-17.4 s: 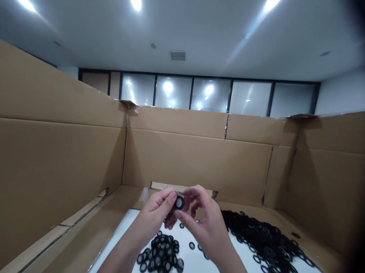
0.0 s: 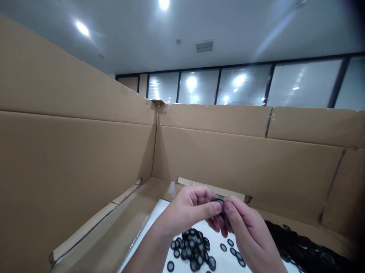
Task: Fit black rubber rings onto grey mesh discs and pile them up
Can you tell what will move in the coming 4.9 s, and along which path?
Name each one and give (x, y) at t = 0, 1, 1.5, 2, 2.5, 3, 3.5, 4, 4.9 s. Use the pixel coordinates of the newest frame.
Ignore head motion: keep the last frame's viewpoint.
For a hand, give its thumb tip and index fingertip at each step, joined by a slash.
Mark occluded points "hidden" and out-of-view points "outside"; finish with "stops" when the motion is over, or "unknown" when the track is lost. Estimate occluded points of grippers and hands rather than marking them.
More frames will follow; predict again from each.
black rubber ring with grey mesh disc: (220, 206) (206, 213) (222, 204) (204, 212) (218, 208) (209, 215) (214, 215) (220, 211) (213, 210)
left hand: (223, 205)/(218, 211) (213, 218)/(202, 215) (227, 204)/(221, 210) (211, 214)/(199, 215) (224, 208)/(215, 213) (215, 217)/(201, 215) (221, 214)/(210, 218) (228, 211)/(221, 220) (221, 211)/(208, 212)
right hand: (225, 203)/(223, 227) (211, 209)/(219, 232) (228, 201)/(226, 225) (211, 209)/(216, 232) (223, 199)/(220, 226) (216, 210)/(221, 231) (217, 204)/(222, 227) (226, 202)/(227, 226) (219, 206)/(219, 226)

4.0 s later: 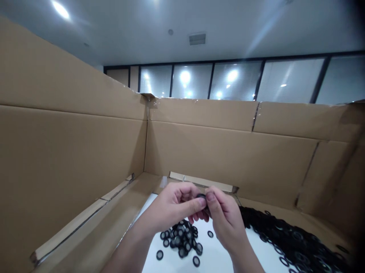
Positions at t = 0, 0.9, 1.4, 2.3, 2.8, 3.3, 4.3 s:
black rubber ring with grey mesh disc: (202, 200) (195, 200) (198, 210) (199, 206) (196, 195) (201, 197) (195, 193)
left hand: (208, 199)/(202, 208) (202, 199)/(191, 201) (204, 207)/(191, 211) (202, 209)/(193, 207) (197, 203)/(196, 195) (201, 194)/(196, 197) (199, 193)/(196, 192)
right hand: (207, 191)/(208, 213) (201, 195)/(201, 214) (201, 202)/(208, 223) (202, 202)/(206, 220) unknown

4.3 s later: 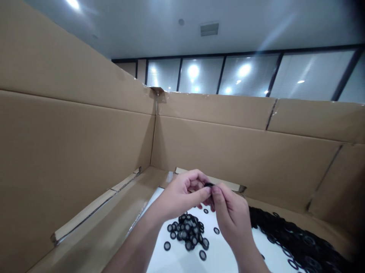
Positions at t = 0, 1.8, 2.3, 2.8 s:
left hand: (214, 191)/(210, 189) (216, 205)/(208, 198) (216, 192)/(212, 185) (217, 188)/(214, 187)

